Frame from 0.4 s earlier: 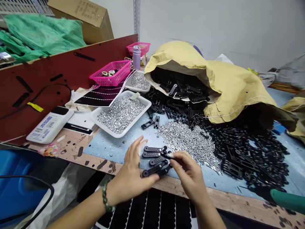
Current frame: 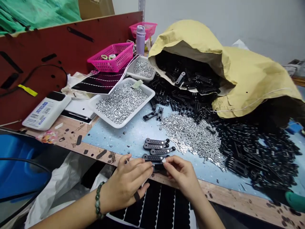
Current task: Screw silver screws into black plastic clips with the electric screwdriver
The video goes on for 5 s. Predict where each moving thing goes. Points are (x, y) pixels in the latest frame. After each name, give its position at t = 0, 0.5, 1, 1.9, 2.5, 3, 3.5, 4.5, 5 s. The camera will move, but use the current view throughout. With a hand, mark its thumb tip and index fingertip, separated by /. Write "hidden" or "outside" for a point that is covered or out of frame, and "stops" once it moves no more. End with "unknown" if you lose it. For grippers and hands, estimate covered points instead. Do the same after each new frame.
black adhesive strip: hidden hidden hidden hidden hidden hidden hidden (207, 216) (177, 183)
left hand: (145, 179)/(157, 169) (144, 183)/(157, 171) (151, 187)/(161, 170) (143, 191)/(151, 161) (142, 174)/(148, 161) (145, 175)/(151, 159) (141, 171)/(150, 159) (208, 212)/outside (157, 182)/(170, 168)
right hand: (164, 161)/(163, 165) (165, 164)/(163, 169) (166, 162)/(167, 166) (154, 186)/(150, 188) (154, 152)/(157, 154) (155, 153)/(157, 154) (192, 183)/(190, 174) (202, 218)/(213, 205) (189, 183)/(189, 191)

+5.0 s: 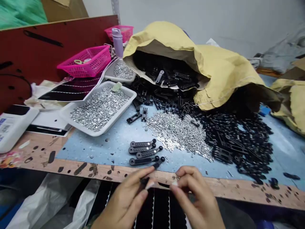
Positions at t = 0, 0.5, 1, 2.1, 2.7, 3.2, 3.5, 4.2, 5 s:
bunch of black plastic clips: (145, 155) (145, 155) (145, 155) (145, 155) (145, 155) (145, 155) (145, 155) (149, 158) (141, 162)
black adhesive strip: (162, 184) (145, 154) (146, 152) hidden hidden hidden hidden hidden hidden
left hand: (141, 188)/(155, 170) (135, 172)/(142, 158) (132, 166)/(143, 155) (130, 164)/(135, 151) (127, 157)/(133, 143) (129, 155)/(136, 144) (128, 157)/(136, 144) (145, 183)/(139, 140) (135, 176)/(137, 150)
right hand: (174, 182)/(175, 191) (151, 148)/(153, 155) (148, 152)/(154, 146) (142, 147)/(149, 147) (142, 139)/(145, 145) (141, 139)/(144, 145) (142, 139)/(144, 145) (157, 161)/(161, 146) (156, 158)/(160, 142)

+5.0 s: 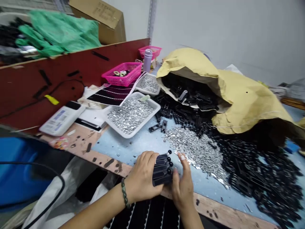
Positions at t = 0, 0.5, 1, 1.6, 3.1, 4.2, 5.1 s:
black plastic clip: hidden hidden hidden hidden (201, 155) (216, 164) (216, 164)
black plastic clip: hidden hidden hidden hidden hidden (184, 134) (188, 141)
right hand: (177, 170)/(182, 155) (163, 130)/(165, 122) (161, 105)/(166, 99) (182, 123)/(178, 121) (187, 170)/(186, 171) (211, 144)/(204, 140) (215, 146)/(209, 137)

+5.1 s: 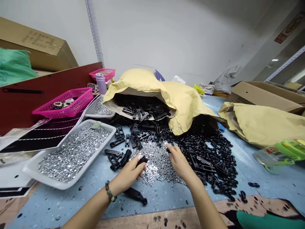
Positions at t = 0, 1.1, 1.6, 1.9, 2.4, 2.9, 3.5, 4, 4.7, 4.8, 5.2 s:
black plastic clip: (141, 162) (133, 182) (138, 180) (142, 194) (122, 199) stops
black plastic clip: hidden hidden hidden (126, 159) (125, 160) (123, 160) (139, 156) (137, 167) (132, 190) (131, 188) (126, 193)
left hand: (147, 162)/(145, 165) (140, 184)/(136, 187) (144, 181)/(144, 183) (146, 192)/(150, 193) (121, 167)/(131, 166) (130, 155)/(131, 157) (141, 158)/(141, 160) (141, 168)/(139, 171) (139, 186)/(143, 186) (136, 186)/(143, 186) (133, 172)/(136, 171)
right hand: (169, 154)/(163, 147) (158, 195)/(156, 186) (155, 195)/(153, 193) (158, 202)/(151, 197) (147, 153)/(140, 146) (166, 137)/(166, 133) (145, 154)/(146, 152) (145, 166)/(145, 165) (148, 193)/(142, 192) (147, 194)/(142, 194) (140, 145)/(140, 140)

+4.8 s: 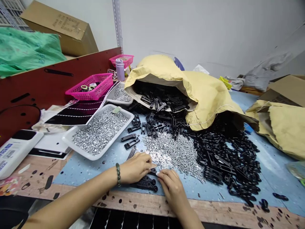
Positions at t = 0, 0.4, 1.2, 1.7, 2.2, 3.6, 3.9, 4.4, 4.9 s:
black plastic clip: (151, 171) (148, 177) stops
black plastic clip: hidden (153, 129) (158, 140) (159, 140) (159, 156) (149, 170) (146, 170) stops
black plastic clip: hidden hidden hidden hidden hidden hidden hidden (131, 140) (145, 146)
left hand: (151, 170)/(157, 172) (149, 157)/(151, 157) (158, 144)/(155, 146) (159, 145)/(157, 144) (158, 157)/(154, 159) (149, 167)/(153, 169) (145, 164)/(148, 164) (134, 143)/(133, 142) (148, 147)/(148, 150)
right hand: (161, 179)/(156, 178) (156, 134)/(156, 129) (181, 132)/(181, 128) (163, 142)/(161, 143) (165, 154)/(161, 156) (159, 173)/(156, 171) (157, 169)/(154, 168) (191, 140)/(188, 138) (187, 136)/(187, 133)

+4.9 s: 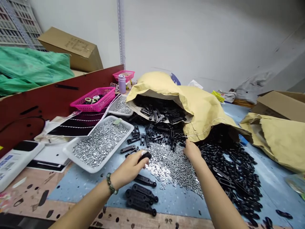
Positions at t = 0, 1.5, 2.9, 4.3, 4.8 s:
black plastic clip: (144, 157) (146, 172) (148, 178) (145, 181) (144, 178)
left hand: (148, 158)/(148, 162) (149, 176)/(144, 178) (146, 175)/(147, 177) (146, 182)/(148, 184) (147, 186)/(147, 192)
right hand: (185, 147)/(185, 144) (155, 180)/(154, 181) (160, 182)/(155, 180) (153, 178)/(149, 180) (153, 179)/(149, 181)

